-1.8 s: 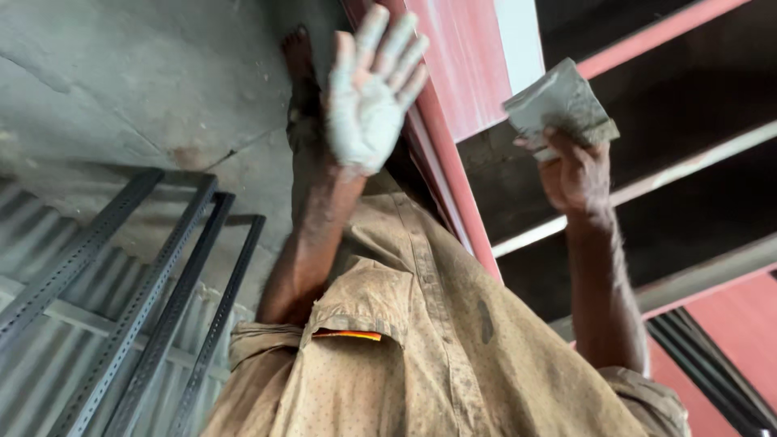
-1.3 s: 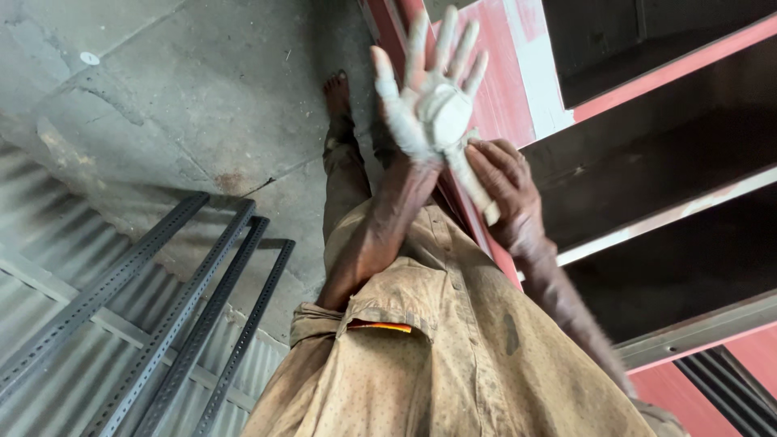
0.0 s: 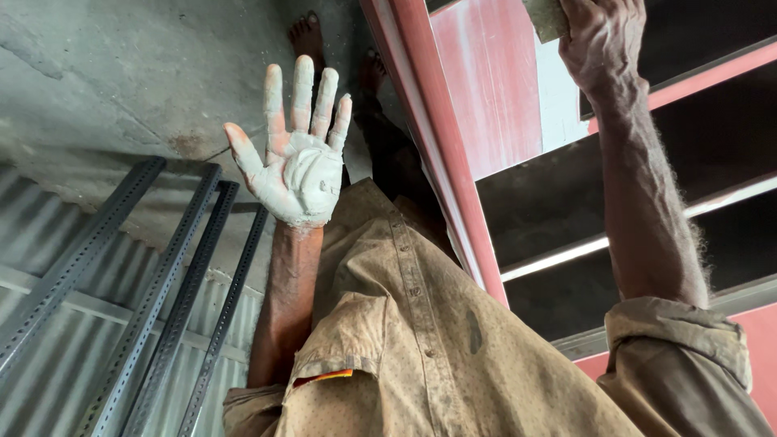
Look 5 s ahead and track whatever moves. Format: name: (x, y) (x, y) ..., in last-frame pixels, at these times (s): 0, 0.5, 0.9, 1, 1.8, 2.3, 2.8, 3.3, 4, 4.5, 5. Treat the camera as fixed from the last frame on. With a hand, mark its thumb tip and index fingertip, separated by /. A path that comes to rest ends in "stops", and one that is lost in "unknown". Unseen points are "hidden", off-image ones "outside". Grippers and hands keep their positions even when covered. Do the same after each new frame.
flat metal putty scraper: (546, 17) (543, 19) (547, 109) (549, 134) (454, 217) (470, 232) (637, 149) (638, 150) (609, 109) (624, 158) (541, 220)
lump of grey putty: (313, 177) (314, 177) (310, 173) (313, 175) (448, 154) (435, 147) (404, 152) (387, 158) (383, 164) (436, 162) (461, 141)
left hand: (225, 129)/(272, 68) (228, 130)/(274, 71) (217, 128)/(266, 63) (218, 129)/(267, 62) (383, 88)/(449, 33) (382, 41)/(475, 10) (355, 50)/(451, 19) (332, 62)/(424, 30) (331, 64)/(419, 30) (415, 60)/(497, 48) (469, 3)/(573, 11)
right hand: (581, 14)/(566, 3) (570, 21)/(558, 16) (563, 119)/(551, 110) (562, 144)/(552, 132) (442, 211)/(459, 182) (460, 243)/(477, 202) (637, 147)/(643, 129) (634, 148)/(636, 132) (623, 98)/(621, 94) (590, 180)/(609, 157) (525, 230)/(534, 211)

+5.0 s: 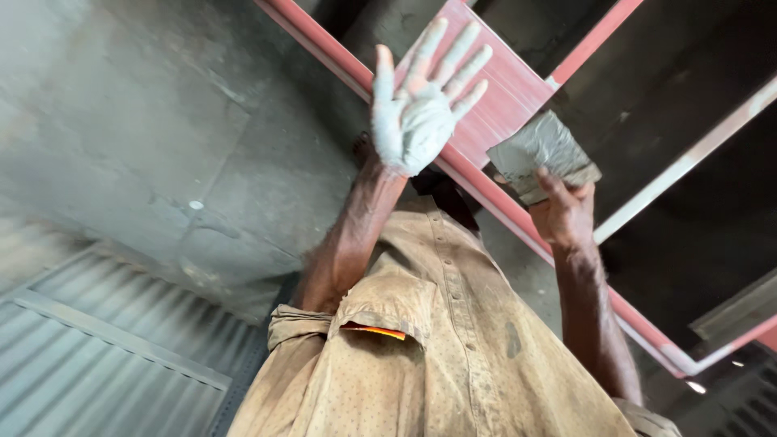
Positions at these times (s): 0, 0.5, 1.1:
flat metal putty scraper: (543, 158) (443, 141) (426, 166)
lump of grey putty: (426, 126) (410, 134) hidden
left hand: (374, 48)/(442, 15) (377, 57)/(454, 35) (349, 69)/(383, 29)
right hand: (535, 174)/(530, 154) (440, 155)/(432, 151) (427, 188)/(426, 157)

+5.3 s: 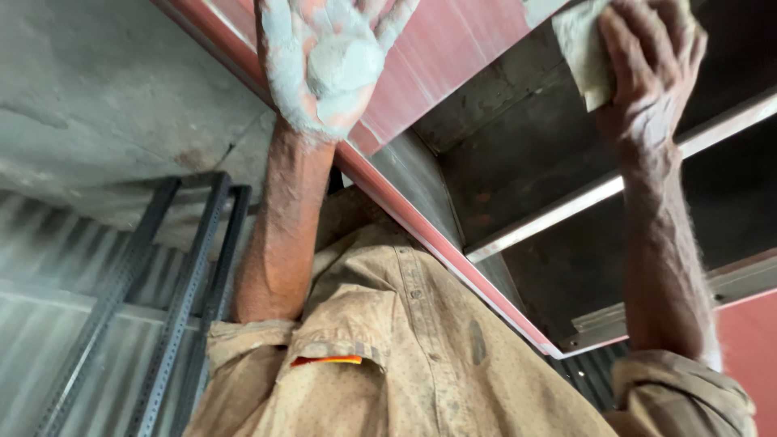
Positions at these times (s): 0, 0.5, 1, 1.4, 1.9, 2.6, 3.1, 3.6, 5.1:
flat metal putty scraper: (589, 51) (548, 44) (600, 51) (594, 38) (603, 29) (607, 31) (566, 36) (560, 38) outside
lump of grey putty: hidden hidden (341, 67) (331, 76) (325, 77) (328, 79) (335, 81) (337, 82) (327, 85)
right hand: (588, 67)/(597, 24) (575, 61)/(574, 16) (616, 68)/(611, 40) (630, 48)/(624, 13) (635, 45)/(638, 7) (637, 53)/(640, 15) (602, 54)/(601, 6) (594, 63)/(588, 25) (695, 18)/outside

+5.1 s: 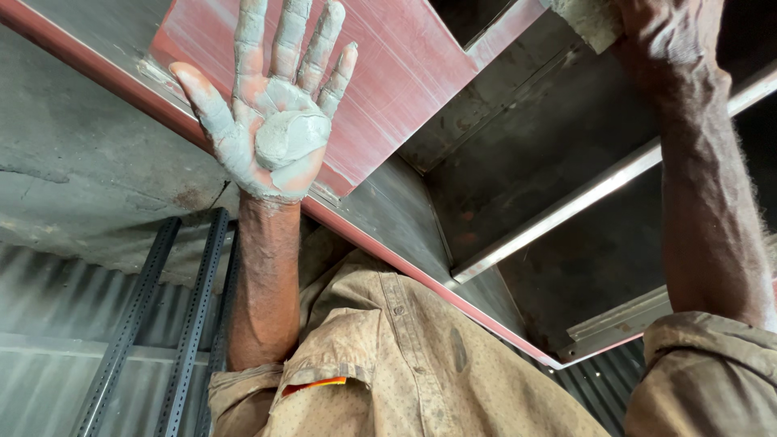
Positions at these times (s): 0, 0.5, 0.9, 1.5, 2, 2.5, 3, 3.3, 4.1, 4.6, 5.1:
flat metal putty scraper: (589, 17) (609, 24) (558, 28) (561, 45) outside outside outside outside outside outside outside
lump of grey putty: (291, 138) (294, 132) (300, 133) (297, 133) (293, 131) (297, 124) stops
left hand: (170, 73)/outside (178, 61)/outside (186, 68)/outside (182, 65)/outside (158, 35)/outside (169, 37)/outside (174, 46)/outside (177, 37)/outside (182, 57)/outside (180, 51)/outside (173, 33)/outside
right hand: (625, 43)/(618, 11) (640, 39)/(630, 7) (603, 39)/(590, 10) (611, 54)/(599, 27) outside outside outside outside outside outside outside

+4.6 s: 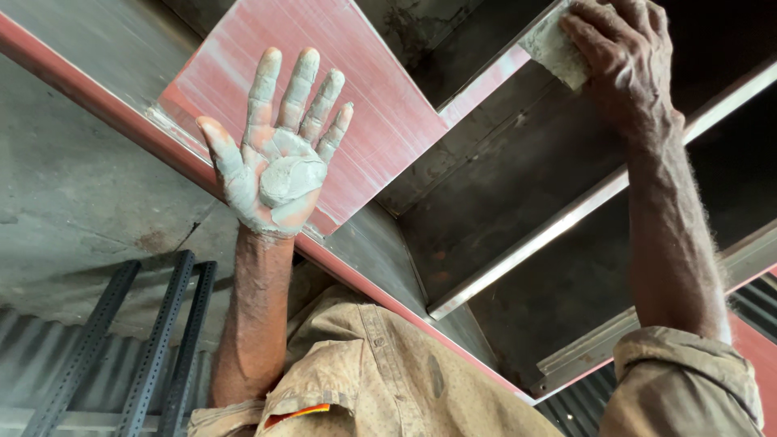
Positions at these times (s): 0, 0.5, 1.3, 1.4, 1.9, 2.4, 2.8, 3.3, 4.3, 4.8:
flat metal putty scraper: (556, 46) (586, 77) (606, 26) (564, 58) (542, 128) (517, 241) (525, 243) (475, 260) (516, 233) (611, 170)
lump of grey putty: (291, 180) (293, 178) (291, 177) (291, 177) (325, 175) (381, 185) (473, 234) (471, 207) (468, 173) (404, 139)
left hand: (188, 116)/(273, 49) (186, 104)/(274, 35) (179, 88)/(274, 10) (185, 91)/(275, 17) (263, 82)/(335, 39) (335, 56)/(464, 12) (579, 137)/(614, 89) (522, 123)/(546, 21) (518, 98)/(506, 34) (391, 4)/outside
right hand: (585, 61)/(576, 28) (614, 76)/(601, 58) (594, 15)/outside (548, 54)/(560, 39) (516, 161)/(517, 141) (491, 254)/(488, 214) (499, 250)/(494, 218) (476, 275)/(476, 223) (503, 249)/(515, 224) (601, 188)/(614, 150)

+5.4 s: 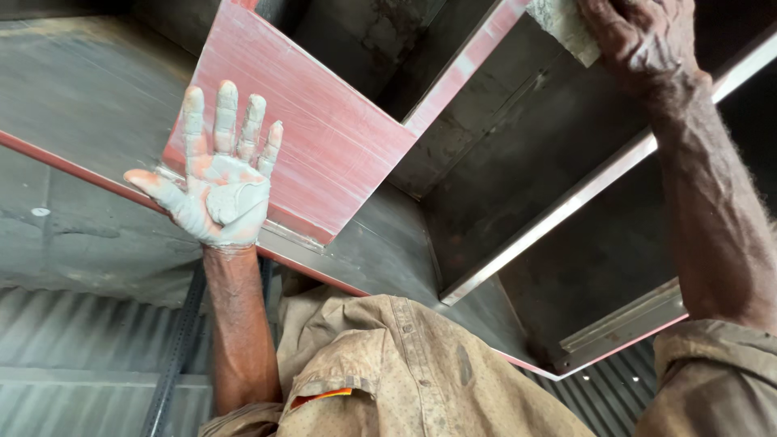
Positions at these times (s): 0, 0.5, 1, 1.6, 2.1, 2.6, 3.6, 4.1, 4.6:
flat metal putty scraper: (565, 24) (587, 28) (569, 11) (568, 12) (573, 11) (572, 9) (592, 26) outside hidden
left hand: (105, 170)/(194, 76) (116, 179)/(195, 85) (120, 184)/(199, 96) (125, 183)/(204, 93) (121, 184)/(200, 84) (126, 189)/(203, 97) (124, 193)/(202, 98) (123, 191)/(203, 87) (130, 190)/(205, 88)
right hand: (591, 11)/outside (598, 49)/outside (597, 24)/outside (596, 23)/outside (608, 17)/outside (618, 20)/outside (639, 25)/outside (657, 7)/outside unknown

